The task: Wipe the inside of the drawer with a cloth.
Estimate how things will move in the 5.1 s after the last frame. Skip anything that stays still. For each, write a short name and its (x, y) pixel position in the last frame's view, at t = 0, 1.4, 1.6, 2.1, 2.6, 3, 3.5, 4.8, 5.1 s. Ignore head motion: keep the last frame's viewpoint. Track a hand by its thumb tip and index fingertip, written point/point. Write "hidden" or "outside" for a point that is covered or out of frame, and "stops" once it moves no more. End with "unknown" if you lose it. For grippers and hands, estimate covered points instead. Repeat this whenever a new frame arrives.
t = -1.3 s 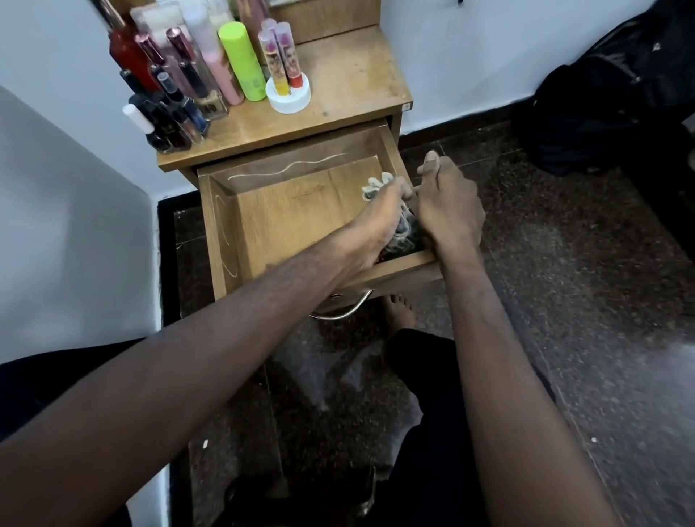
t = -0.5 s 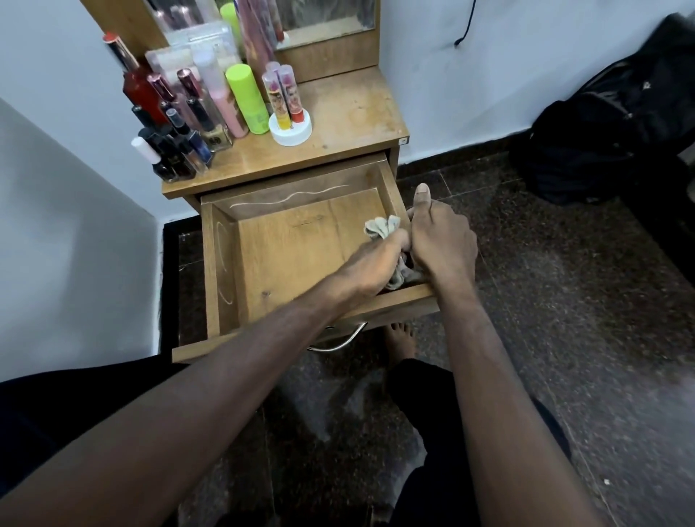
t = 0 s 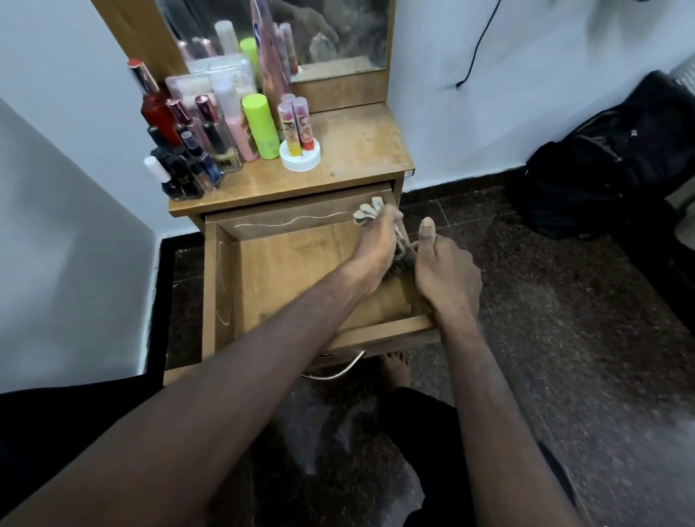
checkered cloth: (389, 226) (299, 271) (342, 244) (224, 336) (342, 301) (243, 319) (277, 275) (213, 299) (208, 237)
left hand: (394, 215)/(409, 234) (271, 243)/(275, 224) (216, 235)/(226, 231) (208, 227)/(201, 220) (214, 228)/(216, 227) (204, 229)/(212, 224) (189, 230)/(216, 231) (188, 231)/(216, 227) (192, 240)/(216, 238)
right hand: (431, 217)/(418, 245) (301, 256)/(295, 261) (355, 262)/(360, 267) (231, 337)/(250, 340) (341, 298)/(367, 301) (252, 326)/(275, 330) (279, 251)/(281, 257) (214, 312)/(211, 321) (202, 254)/(194, 259)

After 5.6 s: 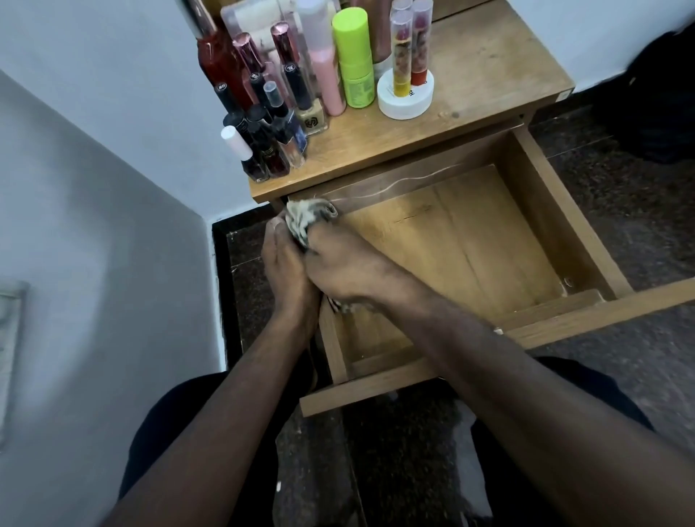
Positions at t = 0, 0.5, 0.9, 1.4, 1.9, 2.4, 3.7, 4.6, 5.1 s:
checkered cloth: (309, 221) (311, 216) (349, 329) (393, 279) (355, 337) (377, 237) (404, 233) (385, 274) (447, 211)
left hand: (279, 229)/(302, 219) (277, 222)/(300, 214) (278, 222)/(303, 224) (281, 223)/(289, 216) (277, 222)/(302, 220) (278, 224)/(300, 218) (282, 215)/(299, 212) (306, 198)/(304, 212) (317, 203)/(313, 214)
right hand: (305, 246)/(301, 255) (317, 243)/(307, 249) (367, 344)/(375, 337) (397, 259)/(388, 267) (357, 348)/(381, 350) (381, 231)/(381, 248) (401, 211)/(402, 218) (382, 221)/(387, 228) (461, 170)/(453, 178)

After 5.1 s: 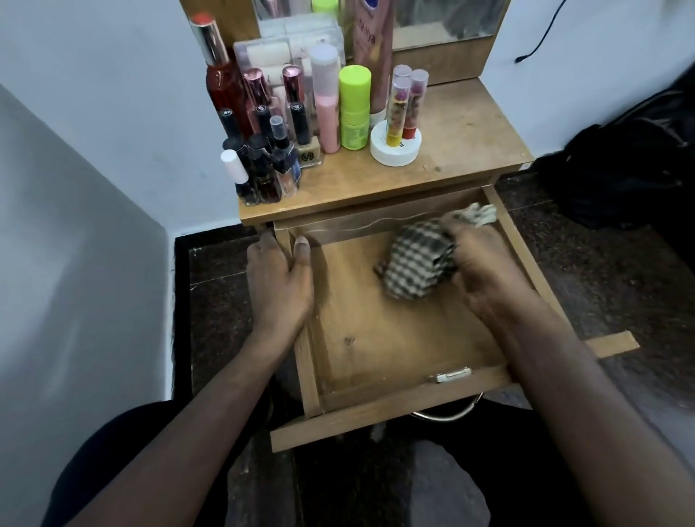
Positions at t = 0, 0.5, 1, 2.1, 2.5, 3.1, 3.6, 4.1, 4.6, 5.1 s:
checkered cloth: (424, 252) (337, 234) (363, 233) (327, 376) (347, 396) (426, 238) (308, 234) (305, 238) (435, 218) (307, 234)
left hand: (303, 232)/(295, 241) (290, 236)/(283, 237) (288, 236)/(281, 230) (275, 233)/(291, 252) (270, 236)/(290, 246) (297, 241)/(292, 240) (275, 236)/(282, 228) (272, 240)/(281, 232) (279, 240)/(278, 232) (273, 239)/(274, 228)
right hand: (439, 218)/(431, 223) (337, 237)/(331, 224) (378, 223)/(373, 204) (339, 365)/(339, 378) (349, 387)/(334, 374) (435, 216)/(433, 214) (312, 241)/(305, 238) (309, 248)/(299, 247) (443, 225)/(442, 211) (311, 248)/(305, 246)

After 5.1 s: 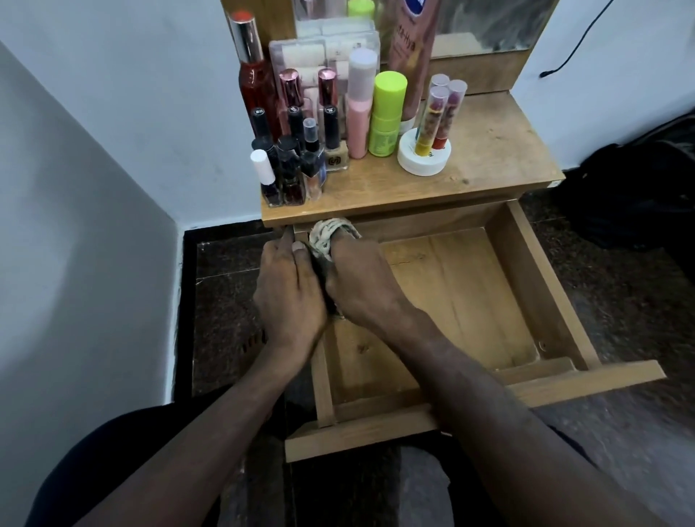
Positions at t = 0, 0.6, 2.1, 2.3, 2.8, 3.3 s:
checkered cloth: (328, 239) (423, 255) (423, 262) (391, 287) (412, 280) (534, 281)
left hand: (294, 243)/(294, 231) (317, 251)/(297, 232) (382, 268)/(386, 263) (334, 243)/(408, 261) (407, 257)/(419, 261) (581, 241)/(568, 276)
right hand: (331, 255)/(325, 251) (450, 241)/(447, 232) (438, 262)/(410, 231) (401, 315)/(388, 268) (536, 258)/(543, 291) (611, 223)/(532, 260)

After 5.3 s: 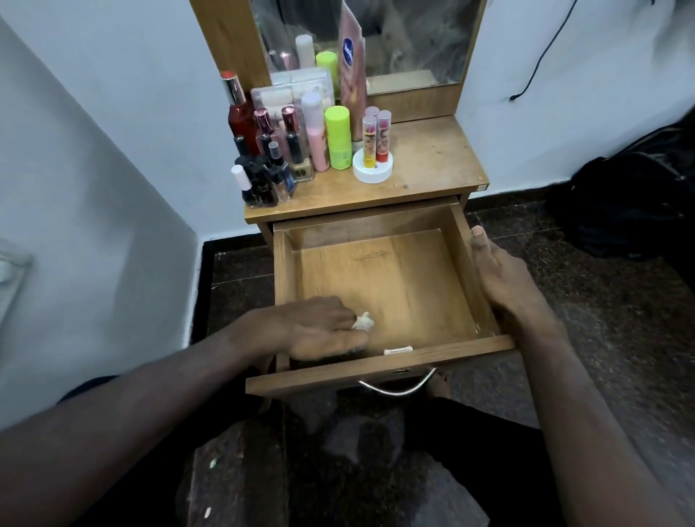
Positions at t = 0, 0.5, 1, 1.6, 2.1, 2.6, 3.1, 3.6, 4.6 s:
checkered cloth: (363, 323) (483, 304) (402, 281) (310, 335) (297, 289) (405, 247) (329, 227) (341, 221) (308, 240)
left hand: (368, 330)/(338, 340) (486, 274)/(484, 308) (413, 221)/(417, 259) (266, 249)/(285, 241) (256, 242)/(274, 233) (302, 262)/(289, 238) (308, 270)/(288, 248) (298, 275)/(282, 250) (292, 273)/(278, 243)
right hand: (477, 228)/(466, 239) (507, 213)/(466, 249) (401, 298)/(399, 291) (311, 339)/(335, 343) (299, 253)/(298, 270) (409, 236)/(415, 241) (303, 242)/(309, 222) (311, 234)/(311, 216) (323, 235)/(337, 215)

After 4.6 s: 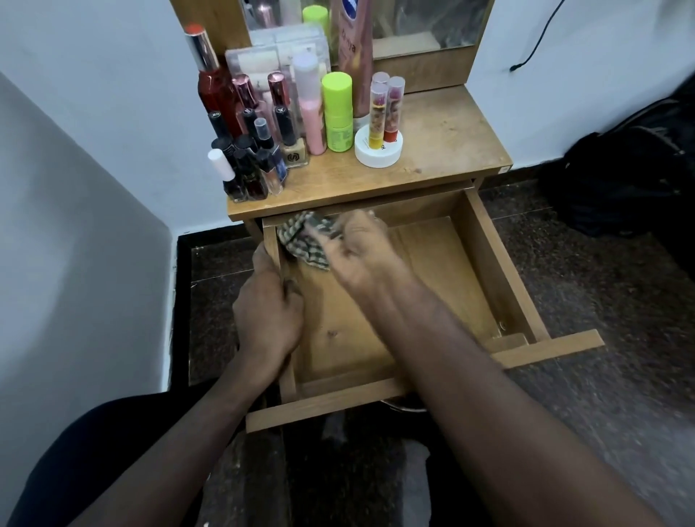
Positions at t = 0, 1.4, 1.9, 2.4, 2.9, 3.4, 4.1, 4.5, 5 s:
checkered cloth: (306, 237) (415, 271) (440, 288) (329, 315) (333, 283) (350, 269) (418, 269) (518, 86) (442, 116)
left hand: (289, 278)/(270, 242) (286, 271)/(278, 258) (292, 267)/(268, 243) (287, 265)/(268, 245) (286, 253)/(265, 243) (301, 234)/(304, 228) (309, 233)/(314, 234) (315, 236)/(321, 241) (316, 237)/(326, 242)
right hand: (325, 232)/(338, 207) (427, 300)/(396, 245) (460, 311)/(450, 300) (321, 338)/(315, 335) (337, 323)/(337, 270) (356, 288)/(360, 265) (429, 243)/(424, 246) (502, 123)/(500, 109) (424, 137)/(416, 109)

